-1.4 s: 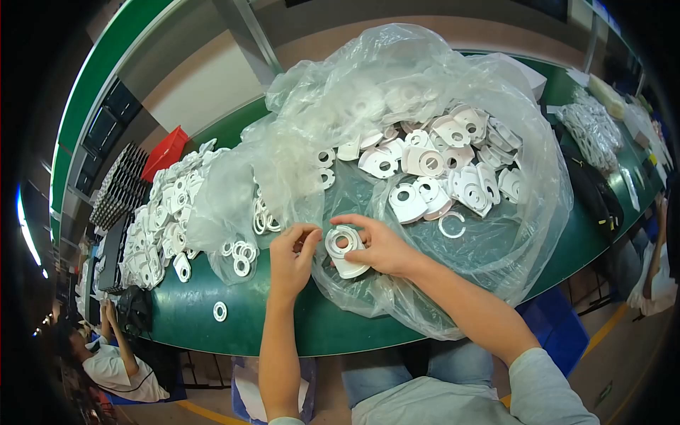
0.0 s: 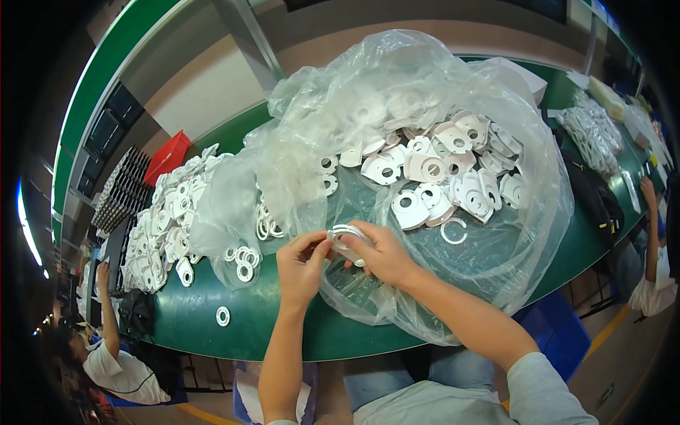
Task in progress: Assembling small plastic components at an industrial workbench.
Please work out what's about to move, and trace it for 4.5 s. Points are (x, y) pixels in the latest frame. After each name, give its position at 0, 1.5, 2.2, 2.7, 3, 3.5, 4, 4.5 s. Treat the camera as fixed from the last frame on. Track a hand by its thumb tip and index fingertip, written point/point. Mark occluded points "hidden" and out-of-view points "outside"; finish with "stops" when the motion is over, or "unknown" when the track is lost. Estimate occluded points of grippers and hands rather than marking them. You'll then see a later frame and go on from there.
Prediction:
white plastic plate with fitted ring: (346, 243) (206, 278) stops
white plastic plate with hole: (409, 209) (409, 209) (409, 209) (411, 207) (412, 200) (326, 274) (333, 277) (346, 258)
small white round washer: hidden hidden (242, 268) (251, 263) (278, 268) (312, 264) (330, 270) (337, 253)
small white round washer: (223, 316) (223, 316) (223, 316) (223, 316) (223, 316) (223, 316) (223, 316) (236, 298)
left hand: (324, 241)/(327, 232) (186, 282)/(189, 284) (249, 277)/(238, 268) (264, 270)/(250, 248) (273, 267)/(266, 246) (311, 258)/(303, 241) (245, 310)/(239, 304) (237, 305)/(232, 300)
right hand: (342, 244)/(335, 240) (348, 235)/(340, 256) (425, 174)/(426, 171) (411, 231)/(410, 212) (417, 218)/(413, 205) (357, 289)/(333, 263) (333, 263)/(331, 268) (345, 244)/(338, 250)

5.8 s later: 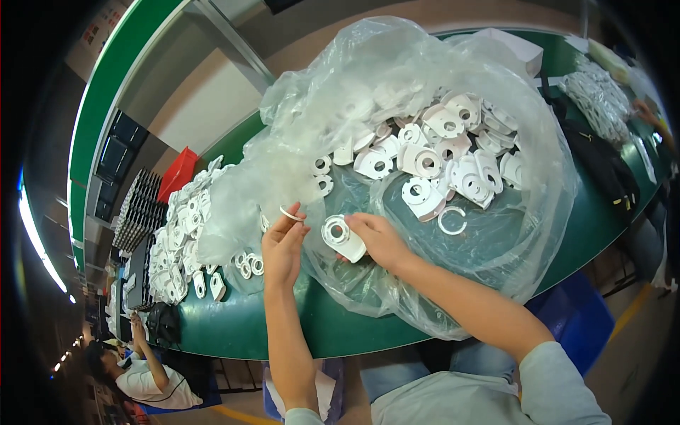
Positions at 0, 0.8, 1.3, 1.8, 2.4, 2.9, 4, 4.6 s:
white plastic plate with hole: (343, 238) (347, 236) (346, 235) (352, 228) (348, 231) (347, 235) (350, 249) (346, 259)
small white round washer: (336, 231) (337, 229) (337, 225) (344, 220) (342, 223) (342, 227) (344, 245) hidden
white C-shaped clip ring: (291, 215) (333, 216) (336, 220) (343, 217) (340, 219) (340, 223) (343, 239) hidden
left hand: (297, 219)/(300, 210) (332, 238)/(335, 228) (339, 242)/(344, 232) (344, 249)/(353, 231) (323, 240)/(322, 223) (326, 230)/(328, 224) (331, 238)/(333, 231) (325, 258)/(322, 247)
right hand: (348, 220)/(339, 234) (350, 217)/(341, 227) (348, 217)/(343, 230) (351, 214)/(348, 229) (351, 217)/(344, 225) (354, 219)/(343, 224) (345, 232)/(344, 244) (362, 215)/(352, 230)

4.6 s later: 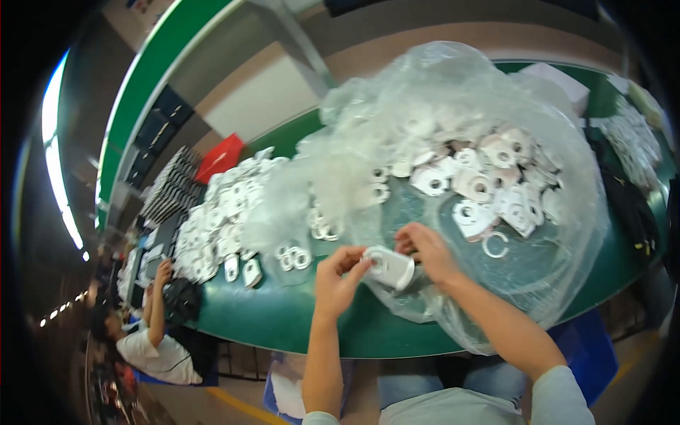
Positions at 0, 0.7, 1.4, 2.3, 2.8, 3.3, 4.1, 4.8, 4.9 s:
white plastic plate with hole: hidden hidden (470, 170) (397, 211) (405, 226) (414, 230) (414, 231) (405, 231) (404, 230)
small white round washer: hidden hidden hidden (375, 217) (397, 237) (405, 237) (405, 239) (396, 237) (395, 236)
white C-shaped clip ring: hidden hidden hidden hidden hidden hidden (307, 218) (324, 219) (331, 220)
left hand: (368, 263)/(366, 253) (269, 265)/(276, 260) (298, 233)/(294, 228) (369, 235)/(369, 227) (385, 252)/(392, 240) (317, 230)/(312, 228) (300, 225)/(298, 220) (330, 233)/(324, 221) (338, 235)/(332, 222)
right hand: (410, 227)/(397, 240) (404, 232)/(396, 248) (473, 167)/(476, 151) (409, 207)/(407, 211) (404, 226)/(401, 224) (409, 236)/(411, 217) (409, 236)/(409, 216) (410, 223)/(406, 217) (410, 224)/(405, 216)

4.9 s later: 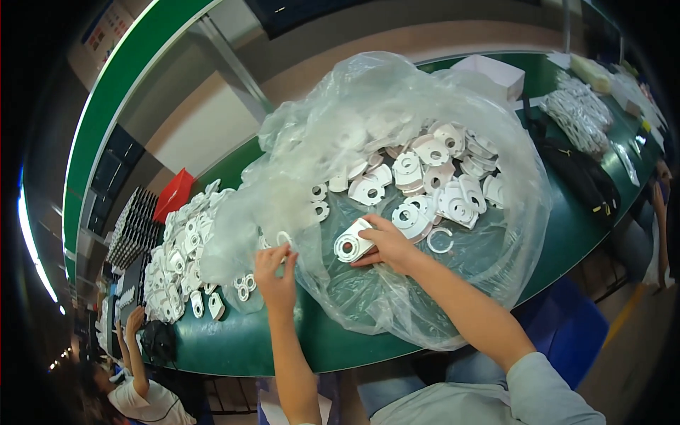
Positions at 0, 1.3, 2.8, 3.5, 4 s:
white plastic plate with hole: (354, 241) (349, 241) (350, 245) (351, 238) (343, 259)
white C-shaped clip ring: (284, 241) (339, 244) (338, 253) (340, 243) (334, 248)
left hand: (292, 254)/(285, 243) (348, 262)/(350, 246) (321, 255)/(323, 242) (339, 257)/(333, 255) (321, 251)/(324, 246)
right hand: (359, 234)/(354, 227) (354, 241)/(348, 226) (350, 242)/(348, 232) (353, 237)/(355, 228) (340, 263)/(331, 253)

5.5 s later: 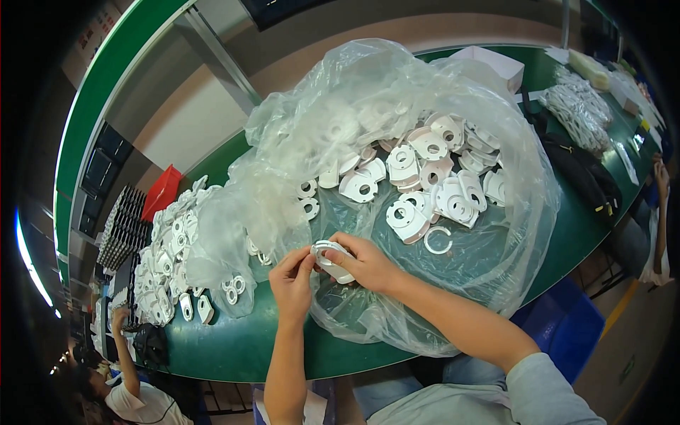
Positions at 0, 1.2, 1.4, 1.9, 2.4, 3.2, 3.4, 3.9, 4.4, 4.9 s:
white plastic plate with hole: (334, 261) (336, 274) (336, 268) (345, 276) (332, 258) (335, 249) (335, 250) (321, 250) (191, 339) (173, 332)
small white round washer: (326, 254) (329, 269) (329, 262) (338, 273) (335, 261) (330, 241) (329, 244) (322, 245) hidden hidden
white C-shaped clip ring: (325, 250) (326, 260) (327, 254) (334, 267) (327, 252) (327, 238) (328, 240) (321, 243) hidden hidden
left hand: (312, 255)/(315, 248) (318, 261)/(318, 256) (317, 259)/(317, 249) (321, 269)/(324, 261) (321, 259)/(318, 250) (325, 259)/(320, 241) (331, 260)/(326, 242) (313, 258)/(310, 249) (192, 334)/(188, 334) (255, 261)/(251, 252)
right hand: (327, 253)/(323, 255) (328, 257)/(333, 264) (329, 253)/(332, 257) (332, 253)/(338, 261) (336, 256)/(329, 248) (338, 246)/(330, 234) (340, 254)/(330, 237) (337, 256)/(328, 237) (341, 261)/(332, 251) (370, 196)/(360, 194)

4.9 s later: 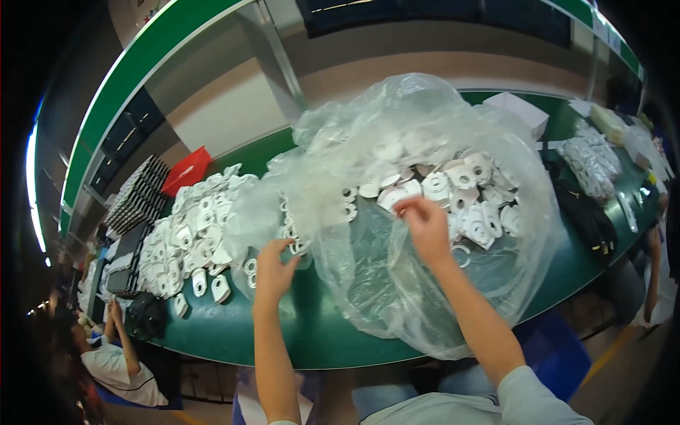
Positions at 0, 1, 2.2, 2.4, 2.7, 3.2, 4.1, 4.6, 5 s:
white plastic plate with hole: (395, 199) (395, 204) (370, 235) (369, 236) (371, 237) (370, 249) (380, 263) stops
small white round washer: hidden (245, 275) (367, 246) (365, 246) (366, 247) (362, 256) (370, 261) (369, 258) (369, 255)
left hand: (286, 251)/(284, 241) (247, 275)/(244, 267) (361, 260)/(365, 254) (363, 263)/(367, 252) (362, 263)/(363, 248) (354, 257)/(352, 242) (292, 247)/(288, 246) (272, 245)/(269, 242) (286, 242)/(283, 238)
right hand: (409, 210)/(401, 206) (397, 194)/(395, 195) (378, 238)/(374, 235) (380, 237)/(375, 233) (374, 245)/(374, 231) (371, 257)/(371, 229) (377, 255)/(378, 257) (375, 253)/(376, 256) (376, 249)/(375, 252)

